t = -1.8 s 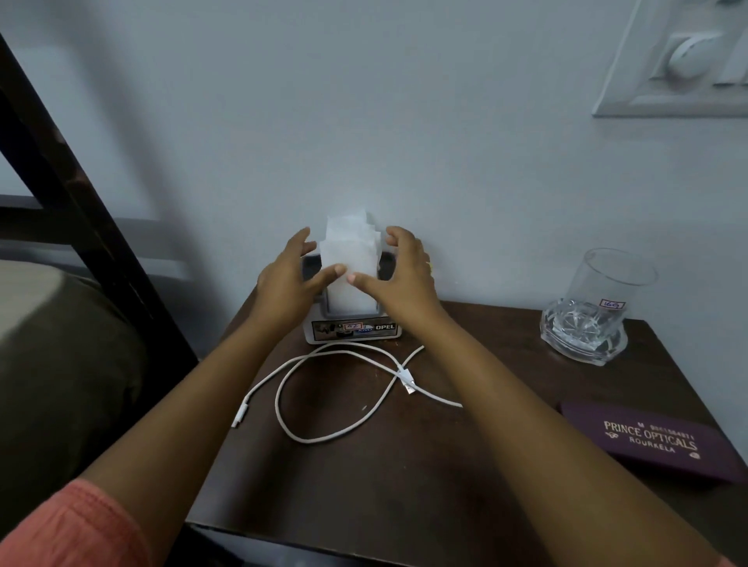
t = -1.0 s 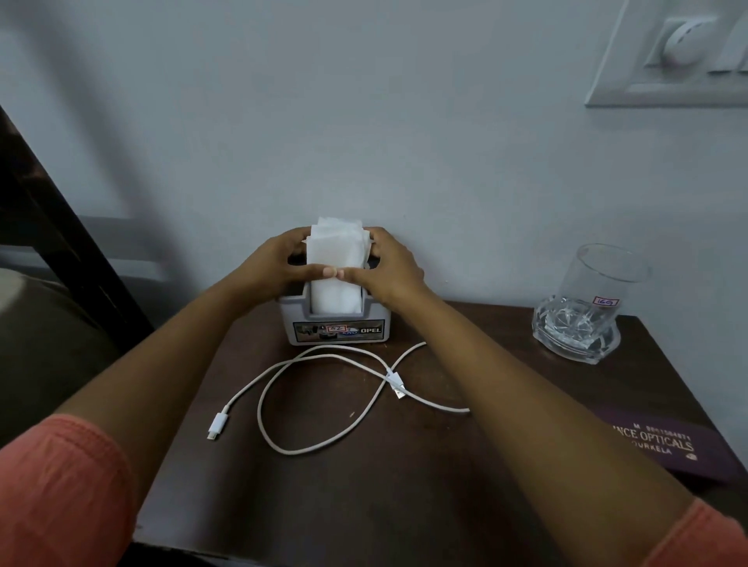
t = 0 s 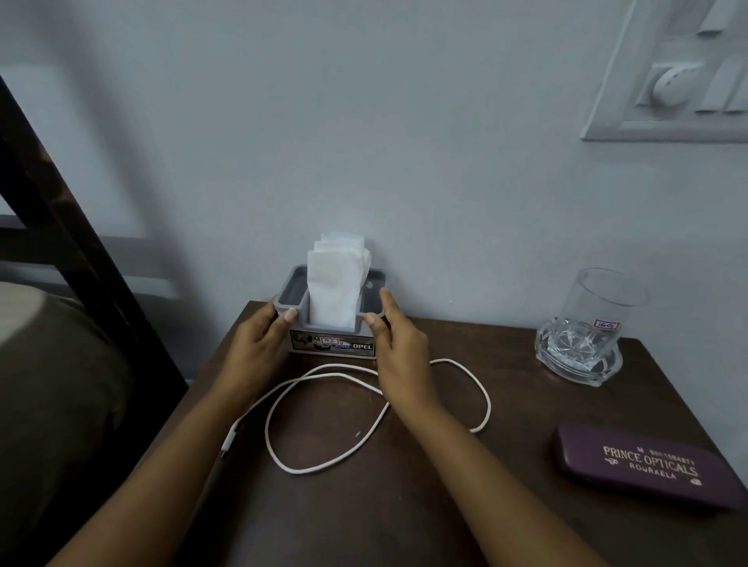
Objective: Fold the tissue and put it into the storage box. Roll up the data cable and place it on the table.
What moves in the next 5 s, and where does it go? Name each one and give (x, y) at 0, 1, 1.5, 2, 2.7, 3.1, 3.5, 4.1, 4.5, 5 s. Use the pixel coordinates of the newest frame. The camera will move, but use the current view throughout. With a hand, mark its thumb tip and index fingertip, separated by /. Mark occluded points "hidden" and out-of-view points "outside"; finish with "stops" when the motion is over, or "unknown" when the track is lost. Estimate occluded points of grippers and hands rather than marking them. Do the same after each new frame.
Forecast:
white data cable: (345, 412) (378, 411) (399, 432) (432, 460) (423, 526) (443, 523) (438, 400) (429, 396) (465, 474) (417, 414)
left hand: (292, 312)/(306, 314) (275, 450)/(276, 456) (207, 520)/(216, 534) outside/(132, 549) (383, 500)/(458, 480) (395, 269)/(416, 256) (447, 388)/(472, 402) (417, 343)/(471, 317) (490, 499)/(485, 535) (373, 365)/(478, 345)
right hand: (371, 313)/(384, 284) (339, 531)/(333, 486) (493, 459)/(479, 471) (524, 410)/(513, 393) (415, 396)/(388, 377) (419, 411)/(400, 402) (482, 403)/(485, 380) (484, 484)/(462, 480) (583, 529)/(565, 467) (520, 539)/(480, 501)

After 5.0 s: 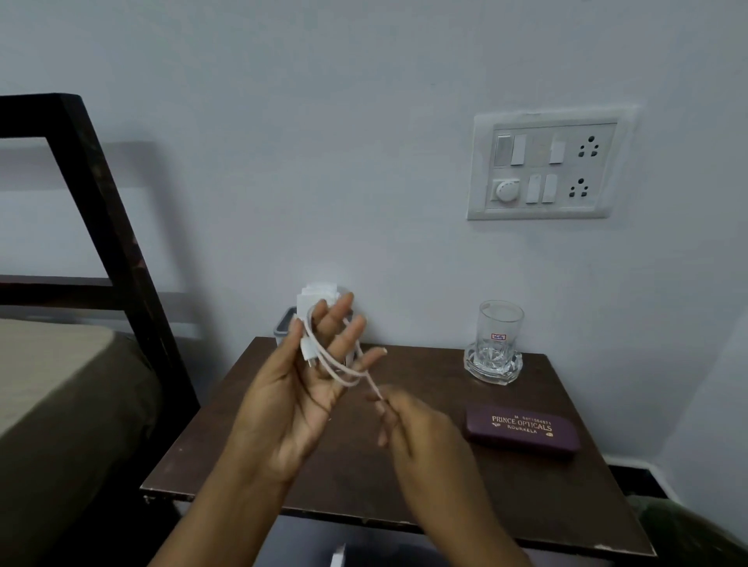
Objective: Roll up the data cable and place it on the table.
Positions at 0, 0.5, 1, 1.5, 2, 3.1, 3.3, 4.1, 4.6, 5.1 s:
white data cable: (334, 353) (363, 398) (349, 379) (346, 394) (372, 443) (384, 442) (377, 434) (375, 432) (373, 430) (389, 448)
left hand: (306, 318)/(338, 306) (365, 389)/(375, 416) (316, 343)/(359, 332) (368, 405)/(384, 412) (351, 400)/(375, 417) (349, 394)/(363, 418) (340, 389)/(363, 415) (334, 389)/(354, 411) (338, 376)/(359, 401) (349, 407)/(371, 420)
right hand: (376, 403)/(365, 396) (381, 403)/(376, 376) (394, 406)/(377, 363) (415, 437)/(389, 441) (404, 396)/(397, 391) (419, 413)/(397, 413) (370, 484)/(398, 382) (399, 456)/(388, 453) (386, 508)/(370, 489) (395, 446)/(387, 448)

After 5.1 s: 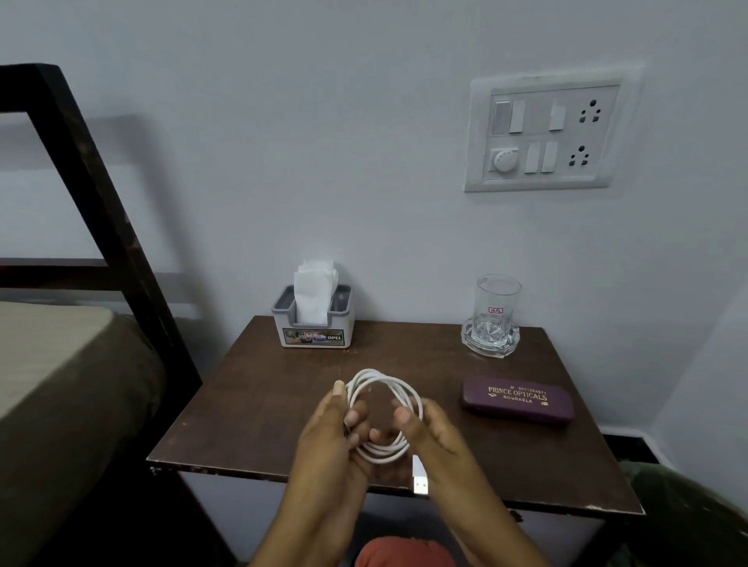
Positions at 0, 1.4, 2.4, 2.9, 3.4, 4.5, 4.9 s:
white data cable: (385, 416) (403, 454) (399, 484) (400, 475) (392, 461) (386, 448) (394, 456)
left hand: (345, 378)/(367, 390) (365, 419)/(374, 429) (363, 442)/(349, 458) (393, 468)/(390, 456) (383, 418)/(367, 445) (350, 404)/(364, 424) (361, 418)/(375, 445)
right hand: (391, 414)/(383, 416) (376, 442)/(387, 437) (411, 509)/(362, 440) (359, 465)/(397, 443) (382, 417)/(385, 420) (394, 411)/(370, 409) (382, 419)/(379, 410)

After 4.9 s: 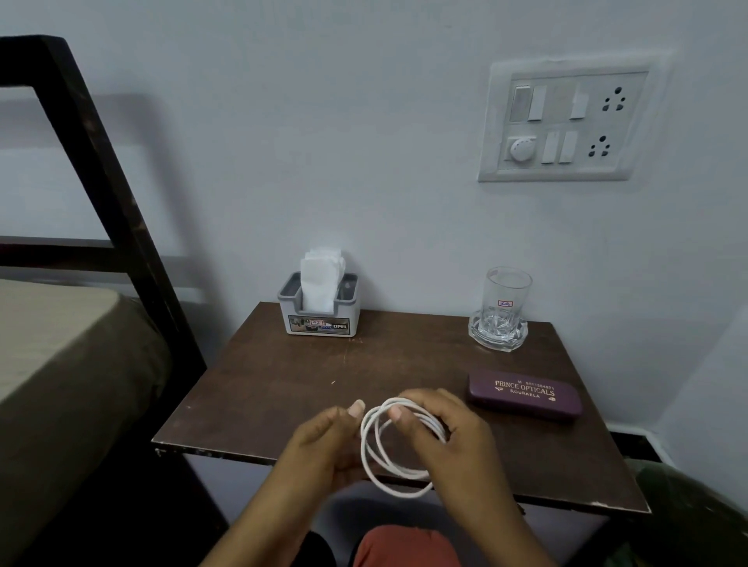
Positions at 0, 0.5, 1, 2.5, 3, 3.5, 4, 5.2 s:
white data cable: (401, 447) (404, 449) (391, 450) (398, 442) (384, 427) (377, 426) (380, 431) (383, 427)
left hand: (368, 407)/(382, 435) (373, 434)/(395, 437) (398, 444)/(392, 432) (386, 447)/(397, 435) (354, 412)/(375, 416) (348, 420)/(368, 416) (369, 440)/(387, 418) (364, 435)/(367, 406)
right hand: (390, 410)/(387, 400) (403, 414)/(394, 402) (406, 416)/(384, 399) (422, 415)/(396, 385) (398, 455)/(394, 403) (390, 456)/(414, 433) (391, 464)/(405, 473) (402, 419)/(395, 392)

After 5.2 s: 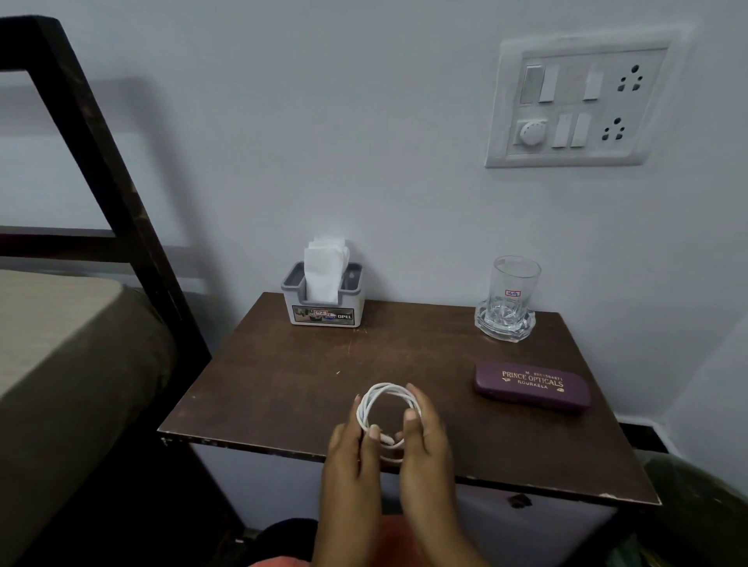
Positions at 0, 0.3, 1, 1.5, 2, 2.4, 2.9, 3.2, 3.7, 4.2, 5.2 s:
gray plastic storage box: (324, 305) (324, 305) (324, 305) (324, 305) (329, 303) (341, 314) stops
white data cable: (388, 417) (337, 391) (325, 372) (322, 375) (322, 375) (322, 375) (322, 375) (322, 375) (330, 386) stops
drinking glass with glass coaster: (508, 302) (508, 302) (508, 302) (508, 302) (508, 302) (508, 302) (508, 302) (508, 302) (508, 302) (508, 302) (461, 312)
left hand: (369, 426)/(372, 396) (320, 398)/(308, 361) (311, 367)/(305, 336) (293, 355)/(288, 329) (280, 287)/(302, 282) (285, 299)/(307, 297) (286, 305)/(309, 303) (277, 336)/(289, 331) (320, 388)/(321, 363) (449, 337)/(453, 309) (427, 347)/(425, 321)
right hand: (407, 410)/(401, 383) (352, 386)/(354, 371) (342, 357)/(337, 348) (348, 351)/(347, 341) (367, 317)/(368, 302) (381, 330)/(382, 309) (383, 339)/(388, 314) (361, 359)/(370, 333) (341, 388)/(340, 360) (548, 316)/(560, 305) (480, 333)/(487, 316)

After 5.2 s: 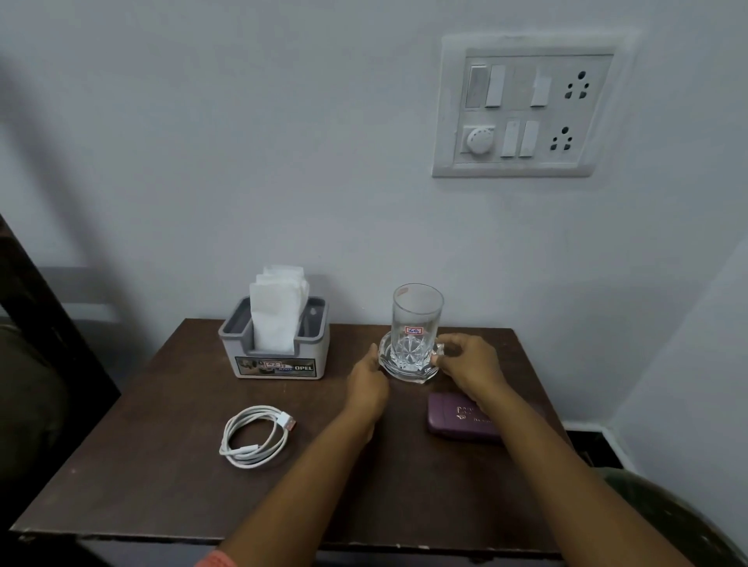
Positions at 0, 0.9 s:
purple glasses case: (467, 417) (414, 435)
left hand: (376, 378)/(374, 346) (368, 442)/(355, 407)
right hand: (433, 358)/(440, 338) (446, 438)/(457, 408)

